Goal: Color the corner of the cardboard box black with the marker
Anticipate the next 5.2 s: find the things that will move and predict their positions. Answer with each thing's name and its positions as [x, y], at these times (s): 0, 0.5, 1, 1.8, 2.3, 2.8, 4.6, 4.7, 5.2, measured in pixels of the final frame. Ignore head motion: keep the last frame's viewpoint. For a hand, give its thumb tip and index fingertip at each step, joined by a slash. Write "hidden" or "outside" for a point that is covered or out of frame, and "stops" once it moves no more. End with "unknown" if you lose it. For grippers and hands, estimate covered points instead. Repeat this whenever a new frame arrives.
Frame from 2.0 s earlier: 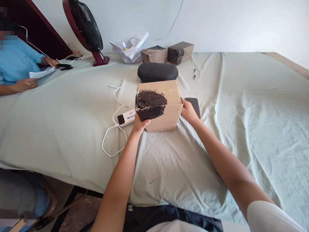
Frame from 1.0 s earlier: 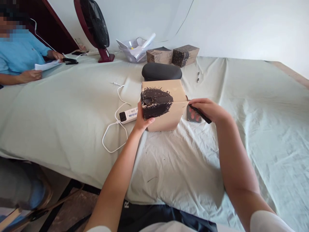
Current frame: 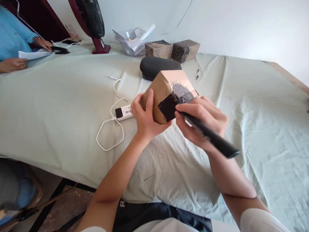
cardboard box with blackened corner: [167, 96] [168, 95] [167, 95] [160, 92] [165, 95] [168, 96] [156, 93] [162, 95] [175, 98]
black marker: [209, 134] [226, 93] [217, 118] [188, 131] [194, 126] [216, 110] [181, 105] [194, 98] [198, 105]
left hand: [174, 118]/[154, 90] [172, 122]/[149, 90] [169, 117]/[144, 89] [165, 111]/[137, 88] [163, 114]/[140, 88] [163, 123]/[141, 89] [153, 116]/[138, 91] [155, 119]/[140, 93] [151, 128]/[137, 98]
right hand: [177, 113]/[175, 115] [194, 92]/[192, 95] [182, 113]/[182, 111] [171, 116]/[171, 121] [171, 113]/[173, 114] [188, 99]/[191, 100] [177, 109]/[177, 105] [186, 100]/[189, 97] [178, 110]/[186, 107]

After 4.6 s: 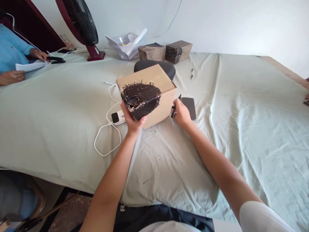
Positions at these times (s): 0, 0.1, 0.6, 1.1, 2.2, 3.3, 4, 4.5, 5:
cardboard box with blackened corner: [147, 97] [153, 99] [163, 101] [163, 101] [163, 101] [138, 92] [152, 93] [155, 93] [149, 93]
black marker: [177, 105] [188, 98] [187, 106] [170, 135] [214, 113] [176, 116] stops
black marker cap: hidden hidden [165, 107] [133, 117] [185, 92] hidden hidden hidden hidden
left hand: [147, 119]/[131, 95] [149, 122]/[133, 97] [145, 132]/[128, 103] [119, 109]/[128, 115] [140, 118]/[131, 109] [141, 115]/[143, 106] [139, 109]/[132, 107] [143, 122]/[134, 105] [120, 111]/[131, 99]
right hand: [173, 110]/[172, 106] [180, 100]/[183, 97] [167, 112]/[173, 109] [159, 132]/[154, 125] [204, 103]/[193, 98] [176, 107]/[176, 84] [172, 115]/[189, 68] [178, 102]/[189, 67] [179, 95]/[177, 92]

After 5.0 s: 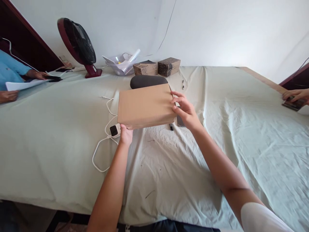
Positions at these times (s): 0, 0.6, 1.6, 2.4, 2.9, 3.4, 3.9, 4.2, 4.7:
cardboard box with blackened corner: [146, 106] [147, 105] [143, 114] [144, 113] [149, 112] [147, 116] [147, 116] [149, 113] [150, 116]
left hand: [120, 124]/[129, 111] [114, 124]/[122, 112] [130, 124]/[135, 115] [132, 130]/[137, 115] [130, 119]/[133, 118] [136, 127]/[133, 112] [135, 123]/[131, 109] [143, 133]/[131, 110] [147, 131]/[132, 109]
right hand: [173, 107]/[171, 104] [167, 107]/[173, 94] [155, 129]/[166, 93] [166, 108]/[162, 103] [164, 133]/[163, 94] [160, 135]/[163, 96] [159, 134]/[163, 96] [171, 117]/[159, 104] [169, 117]/[167, 114]

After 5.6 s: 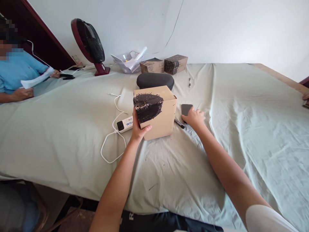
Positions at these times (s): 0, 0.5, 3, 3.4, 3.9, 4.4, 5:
cardboard box with blackened corner: [155, 112] [154, 111] [149, 109] [149, 109] [150, 109] [146, 103] [152, 100]
small dark gray notebook: [187, 111] [189, 97] hidden [182, 113] [182, 111] [185, 108] hidden
left hand: [152, 127]/[138, 105] [151, 126]/[138, 107] [144, 123]/[137, 112] stops
right hand: [182, 116]/[190, 110] [195, 90]/[184, 96] unknown

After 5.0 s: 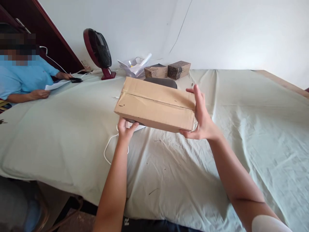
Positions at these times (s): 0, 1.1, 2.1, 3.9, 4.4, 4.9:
cardboard box with blackened corner: [156, 105] [159, 97] [166, 93] [168, 105] [160, 105] [150, 110]
left hand: [138, 122]/[130, 114] [125, 108]/[127, 88] [128, 109]/[129, 87] [148, 108]/[146, 78] [145, 119]/[133, 77] [142, 112]/[132, 86]
right hand: [178, 135]/[193, 80] [192, 107]/[196, 82] [181, 129]/[222, 76] unknown

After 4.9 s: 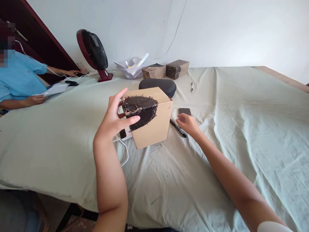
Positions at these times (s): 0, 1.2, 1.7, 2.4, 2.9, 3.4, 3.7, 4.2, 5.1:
cardboard box with blackened corner: [149, 116] [160, 115] [159, 119] [166, 122] [160, 128] [162, 130] [162, 128] [159, 125] [158, 128]
black marker: [178, 128] hidden [193, 127] [241, 145] [233, 131] [244, 135] [237, 122] [242, 125] [218, 152]
left hand: [140, 119]/[128, 91] [152, 121]/[144, 94] [158, 122]/[146, 91] [188, 138]/[173, 98] [182, 140]/[180, 104] [180, 147]/[183, 106] [177, 148]/[177, 100] [170, 139]/[153, 91] [166, 131]/[149, 93]
right hand: [177, 120]/[177, 117] [178, 120]/[175, 123] [189, 121]/[184, 121] [191, 136]/[192, 140] [191, 126]/[193, 131] [202, 124]/[200, 130] [201, 117]/[198, 125] [213, 119]/[208, 128] [188, 140]/[186, 135]

